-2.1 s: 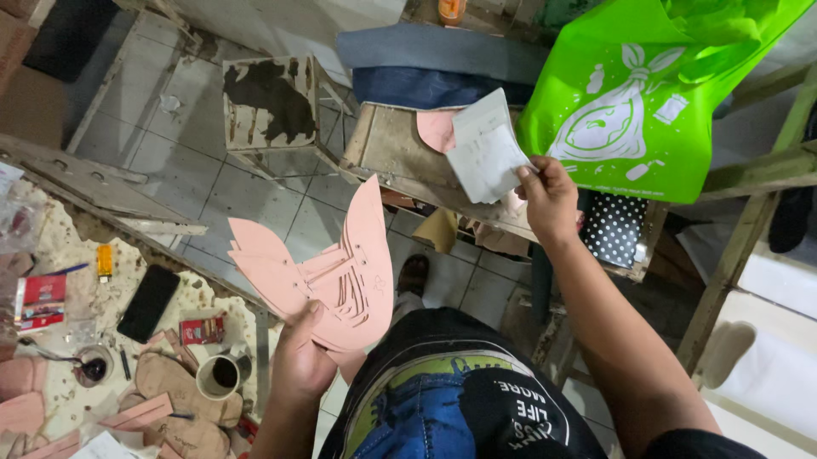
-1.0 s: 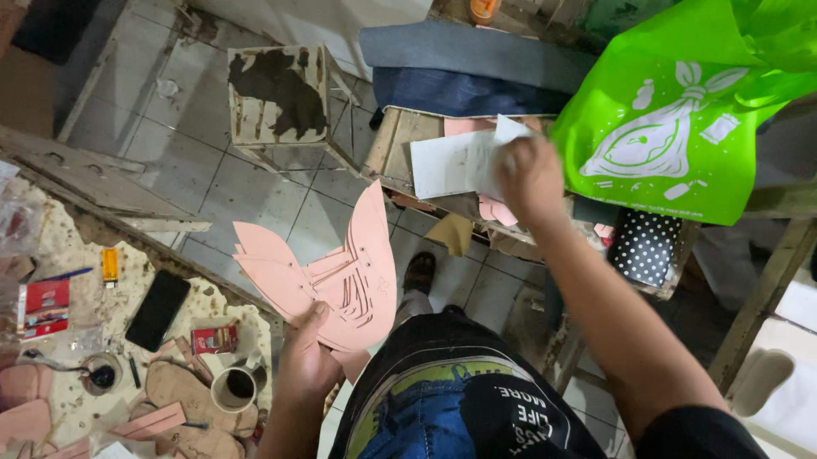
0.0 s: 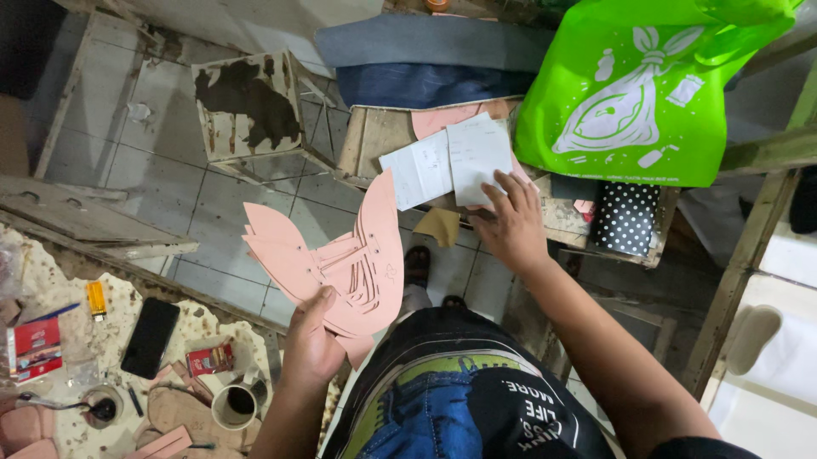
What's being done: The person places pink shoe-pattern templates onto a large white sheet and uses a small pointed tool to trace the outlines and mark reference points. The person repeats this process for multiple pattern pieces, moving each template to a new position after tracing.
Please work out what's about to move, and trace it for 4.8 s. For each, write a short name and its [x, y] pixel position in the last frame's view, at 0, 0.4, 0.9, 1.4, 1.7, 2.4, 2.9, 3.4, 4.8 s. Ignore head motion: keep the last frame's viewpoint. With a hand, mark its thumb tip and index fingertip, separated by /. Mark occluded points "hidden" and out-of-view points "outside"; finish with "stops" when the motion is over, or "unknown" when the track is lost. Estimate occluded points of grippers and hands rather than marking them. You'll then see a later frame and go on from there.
stack of pink shoe templates: [340, 270] [351, 272] [358, 269] [365, 277] [393, 306] [327, 441] outside outside outside
pink U-shaped shoe template: hidden hidden hidden hidden hidden [434, 311] [472, 391] outside outside
left hand: [329, 291]/[341, 266] [335, 291]/[345, 260] [331, 285]/[349, 261] [339, 295]/[357, 271] [373, 319]/[385, 284] [331, 418]/[349, 386] outside outside outside
right hand: [478, 223]/[486, 186] [514, 239]/[534, 206] [518, 246]/[533, 207] [518, 246]/[531, 208] [478, 269]/[467, 251] [485, 346]/[476, 336] [502, 442]/[494, 428] outside outside

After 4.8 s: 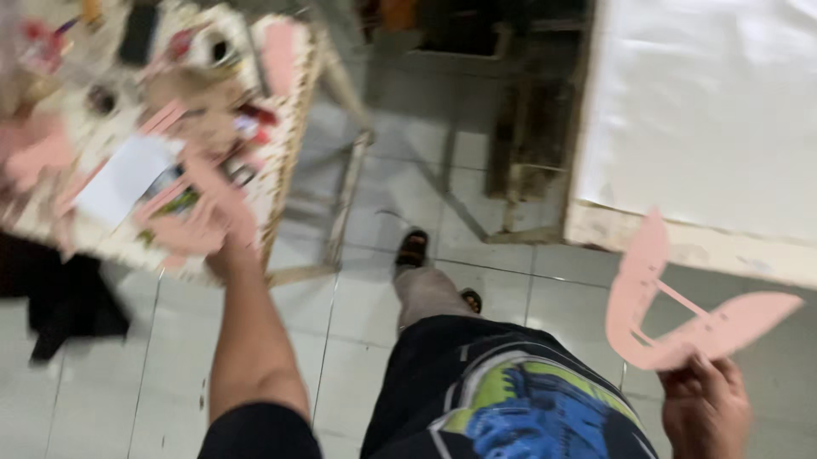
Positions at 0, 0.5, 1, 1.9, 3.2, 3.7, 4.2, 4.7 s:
stack of pink shoe templates: [202, 210] [193, 205] [180, 204] [193, 210] stops
pink U-shaped shoe template: [677, 306] [620, 219] [585, 205] [651, 295] [733, 130] [733, 130] [733, 130] [713, 91]
left hand: [229, 212]/[225, 233] [214, 208]/[167, 250] [172, 218]/[172, 222] [378, 198]/[360, 177] [677, 213]/[664, 166] [680, 213]/[661, 168] [645, 193]/[631, 165] [329, 111]/[306, 83]
right hand: [690, 364]/[697, 354] [638, 254]/[646, 243] [613, 236]/[621, 225] [677, 343]/[674, 337] unknown

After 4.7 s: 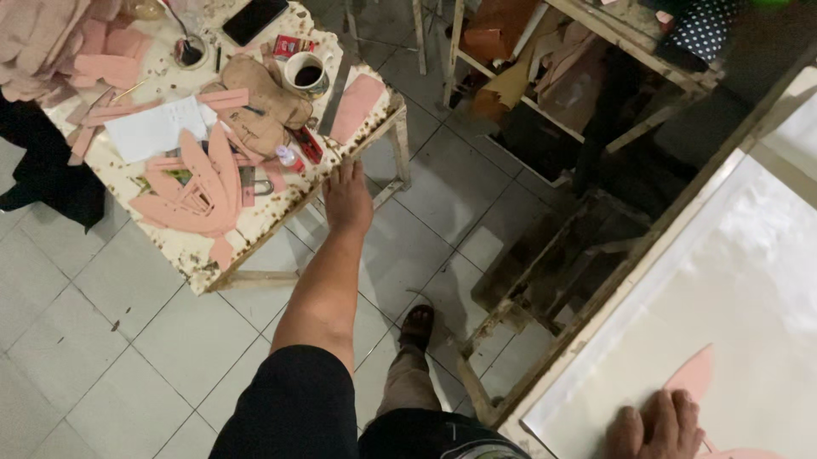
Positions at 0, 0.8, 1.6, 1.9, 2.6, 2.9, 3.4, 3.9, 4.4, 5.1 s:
pink U-shaped shoe template: [692, 382] [702, 422] [679, 450] [637, 420] [623, 421] stops
left hand: [364, 183]/[358, 151] [413, 206]/[412, 202] [626, 453]/[639, 429] [580, 399]/[604, 365] [567, 408]/[586, 370] [567, 412]/[587, 374] [573, 421]/[588, 386] stops
right hand: [624, 405]/[653, 387] [625, 409]/[657, 392] outside outside outside outside/[681, 458] outside/[684, 455] outside/[684, 455] outside/[683, 456] [656, 454]/[689, 453]

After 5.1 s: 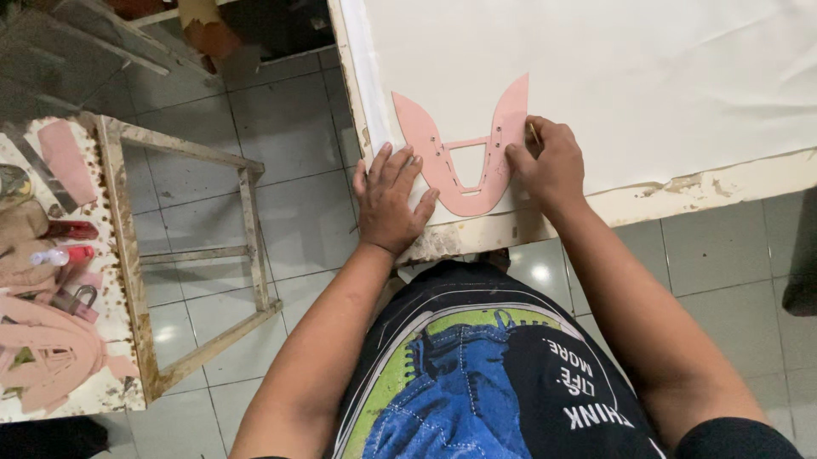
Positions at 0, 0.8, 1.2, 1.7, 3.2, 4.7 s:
left hand: [435, 194]/[419, 161] [432, 193]/[417, 161] [435, 194]/[419, 163] [435, 195]/[420, 165] [449, 203]/[421, 164] [450, 204]/[423, 167]

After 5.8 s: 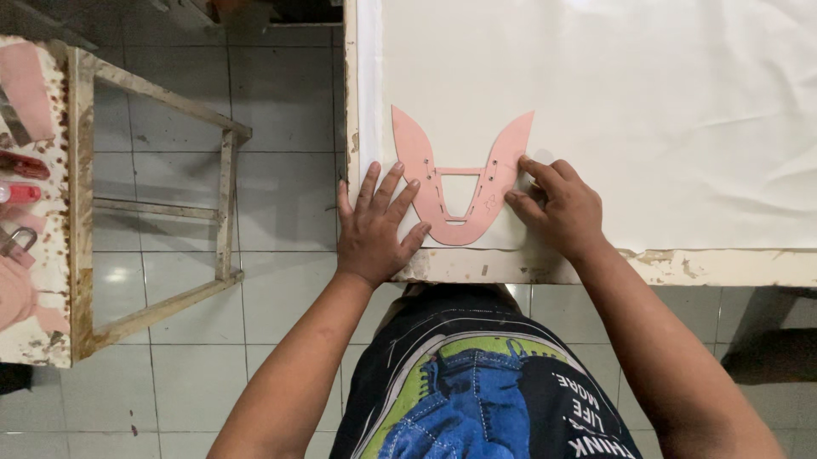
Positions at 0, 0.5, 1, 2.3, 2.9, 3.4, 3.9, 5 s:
thin pointed marking tool: hidden hidden hidden hidden hidden [396, 103] [399, 100] [445, 175]
right hand: [510, 197]/[523, 163] [508, 197]/[522, 162] [507, 198]/[523, 164] [409, 195]/[411, 195] [398, 120]/[399, 120] [401, 99]/[401, 98] [410, 98]/[409, 95] [448, 180]/[446, 173]

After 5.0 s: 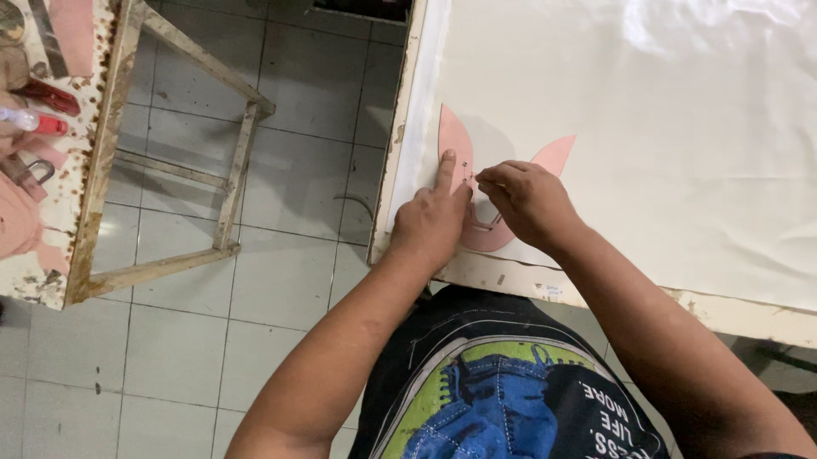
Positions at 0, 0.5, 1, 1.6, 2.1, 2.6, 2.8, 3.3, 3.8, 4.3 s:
thin pointed marking tool: [483, 180] [498, 171] [498, 171] [541, 178] [557, 153] [595, 132] [596, 136] [522, 239] [519, 220] [515, 199]
left hand: [458, 209]/[466, 185] [462, 205]/[467, 186] [459, 207]/[474, 181] [477, 214]/[505, 176] [477, 210]/[503, 178] [474, 213]/[505, 178] [474, 212]/[504, 177] [470, 204]/[489, 175] [451, 195]/[466, 178] [457, 211]/[465, 178]
right hand: [485, 185]/[484, 179] [495, 175]/[495, 168] [499, 176]/[499, 168] [537, 181]/[536, 176] [551, 155]/[551, 155] [594, 134]/[594, 133] [594, 139]/[594, 136] [525, 247]/[523, 237] [467, 245]/[465, 237] [524, 195]/[516, 194]

